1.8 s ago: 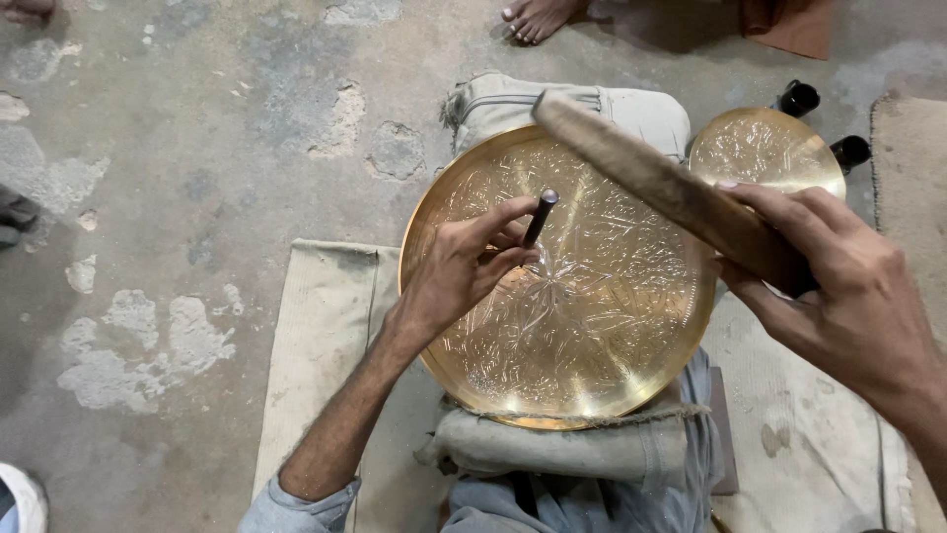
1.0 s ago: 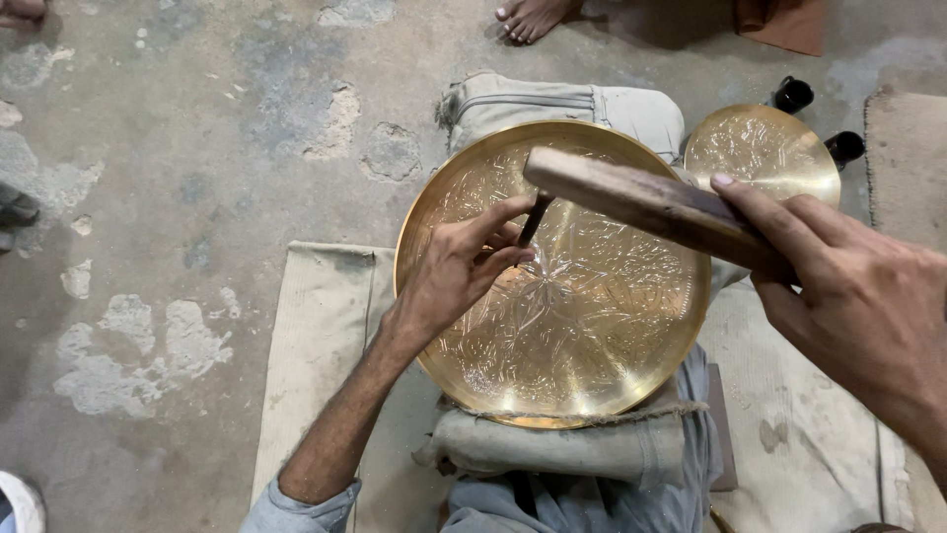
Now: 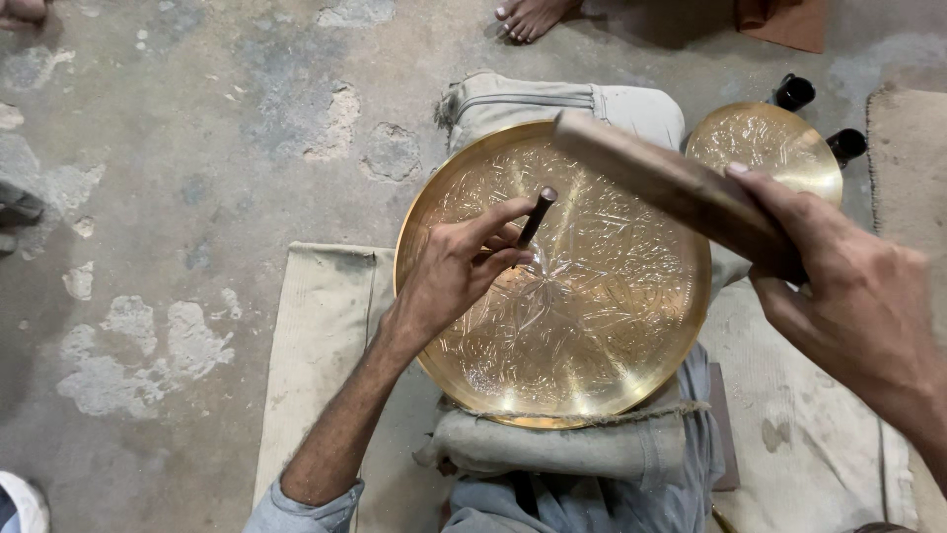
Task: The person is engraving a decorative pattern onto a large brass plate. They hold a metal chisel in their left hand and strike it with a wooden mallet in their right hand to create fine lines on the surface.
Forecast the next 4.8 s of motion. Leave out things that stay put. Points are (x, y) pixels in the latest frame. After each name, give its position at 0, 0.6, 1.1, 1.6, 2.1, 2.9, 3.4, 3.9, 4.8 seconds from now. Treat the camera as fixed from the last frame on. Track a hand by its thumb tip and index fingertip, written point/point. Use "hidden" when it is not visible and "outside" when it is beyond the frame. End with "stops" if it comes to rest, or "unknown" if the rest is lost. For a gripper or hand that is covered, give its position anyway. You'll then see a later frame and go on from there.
wooden mallet stick: (698, 203) (688, 212) (698, 191) (717, 177) (724, 162) (729, 157) (721, 165) (713, 179) (718, 227)
right hand: (753, 254)/(758, 173) (758, 265)/(744, 187) (749, 269)/(752, 176) (747, 259)/(751, 166) (739, 245)/(753, 156) (742, 240)/(753, 166) (748, 240)/(753, 170) (743, 246)/(748, 176) (765, 250)/(741, 195)

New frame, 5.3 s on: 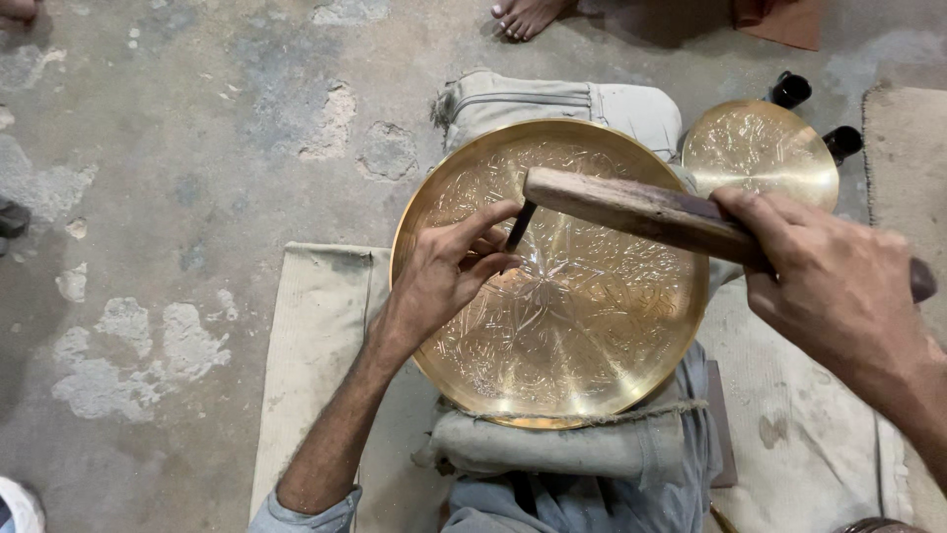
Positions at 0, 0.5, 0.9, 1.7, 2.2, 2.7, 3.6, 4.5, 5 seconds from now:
wooden mallet stick: (710, 230) (708, 228) (709, 191) (702, 193) (713, 212) (708, 220) (714, 173) (714, 177) (726, 154)
right hand: (756, 260)/(738, 202) (757, 263)/(734, 202) (755, 236)/(760, 179) (758, 235)/(764, 191) (746, 237)/(745, 185) (750, 247)/(731, 192) (747, 233)/(754, 176) (745, 253)/(743, 183) (734, 250)/(752, 192)

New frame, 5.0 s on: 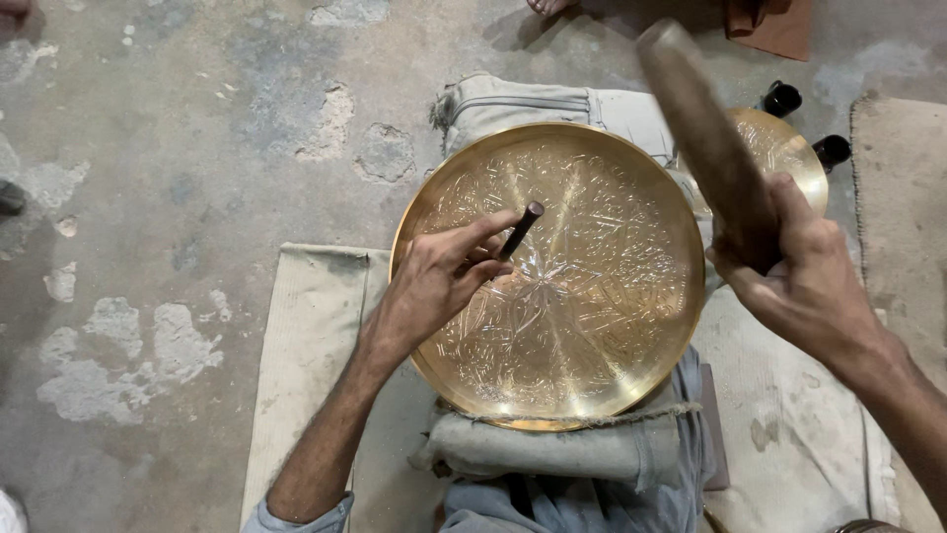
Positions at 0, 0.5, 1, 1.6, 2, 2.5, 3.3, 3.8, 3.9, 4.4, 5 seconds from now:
dark metal chisel: (516, 237) (517, 237) (515, 239) (515, 241) (512, 241) (513, 246) (515, 250) (446, 259) (443, 243) (500, 154) (637, 208)
wooden mallet stick: (721, 160) (705, 186) (691, 209) (727, 164) (703, 239) (702, 245) (686, 255) (728, 228) (737, 232) (711, 324) (799, 285)
left hand: (501, 267)/(516, 215) (500, 268)/(517, 215) (501, 271)/(517, 217) (498, 271)/(516, 218) (497, 274)/(513, 219) (495, 275)/(512, 218) (497, 284)/(518, 227) (466, 274)/(446, 244) (460, 256)/(442, 227) (496, 180)/(496, 135) (612, 234)/(645, 184)
right hand: (728, 254)/(745, 198) (731, 251)/(739, 193) (746, 242)/(744, 195) (727, 255)/(743, 212) (735, 261)/(724, 213) (743, 268)/(726, 223) (730, 311)/(717, 247) (695, 287)/(718, 251) (693, 297)/(714, 262) (672, 384)/(687, 349) (716, 361)/(741, 318)

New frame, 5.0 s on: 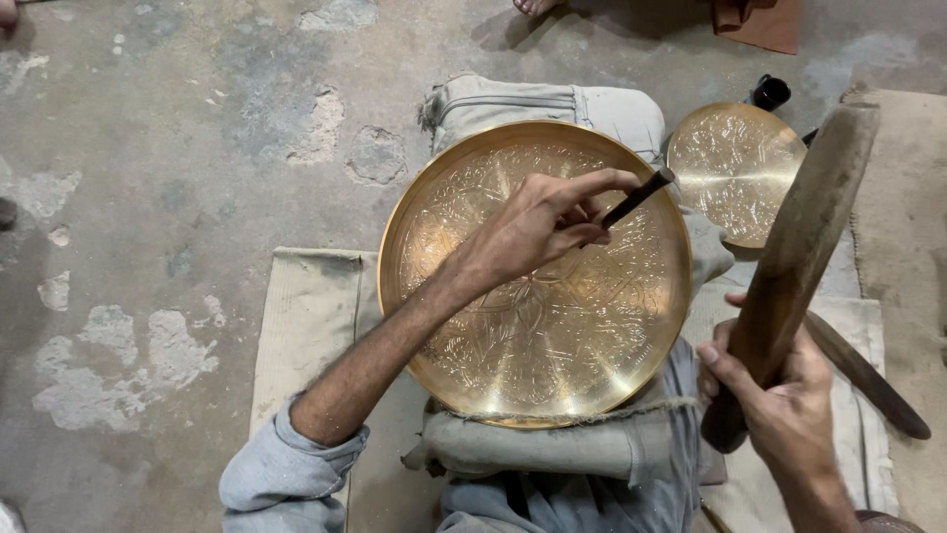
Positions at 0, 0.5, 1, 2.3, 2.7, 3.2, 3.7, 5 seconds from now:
wooden mallet stick: (790, 277) (815, 222) (784, 227) (837, 212) (791, 231) (795, 229) (803, 223) (862, 192)
right hand: (710, 354)/(734, 311) (786, 299)/(833, 231) (860, 288)/(844, 203) (845, 290)/(887, 201) (848, 291)/(843, 207) (846, 291)/(847, 213) (849, 287)/(856, 210) (818, 274)/(857, 222)

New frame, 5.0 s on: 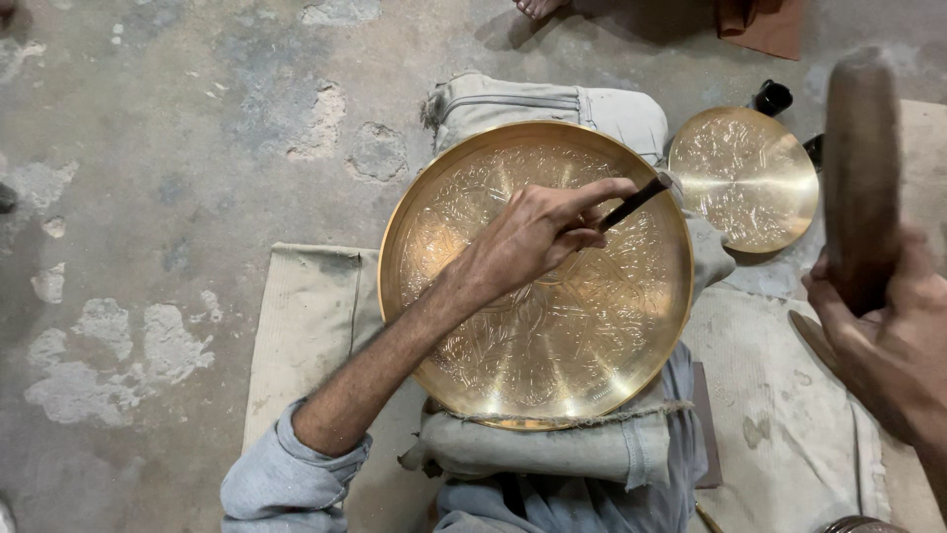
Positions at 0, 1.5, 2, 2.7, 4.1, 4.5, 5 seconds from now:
wooden mallet stick: (863, 200) (811, 215) (797, 225) (846, 196) (833, 204) (774, 227) (775, 225)
right hand: (817, 281)/(857, 230) (815, 288)/(833, 212) (821, 296)/(831, 214) (799, 270)/(837, 222) (809, 272)/(852, 212) (834, 275)/(838, 210) (829, 280)/(837, 216)

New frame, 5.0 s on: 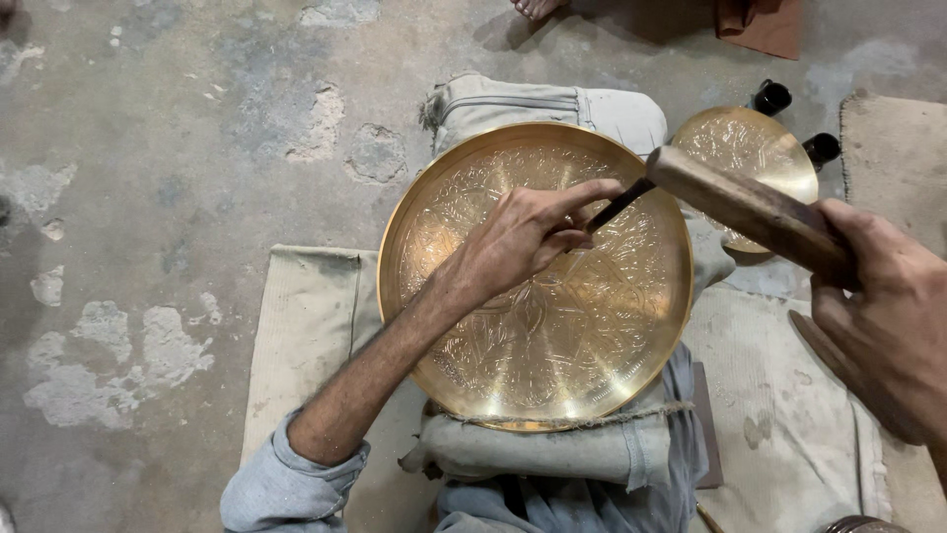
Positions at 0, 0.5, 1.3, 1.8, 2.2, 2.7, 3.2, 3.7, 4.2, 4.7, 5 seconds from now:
wooden mallet stick: (775, 225) (778, 224) (822, 203) (822, 194) (771, 215) (763, 219) (760, 219) (778, 222) (832, 153) (871, 162) (832, 163)
right hand: (829, 279)/(837, 216) (834, 276)/(840, 219) (811, 256)/(852, 197) (807, 260)/(848, 201) (829, 261)/(824, 203) (817, 260)/(816, 194) (822, 266)/(819, 204) (814, 266)/(805, 202) (797, 263)/(831, 204) (792, 247)/(812, 219) (791, 268)/(818, 211)

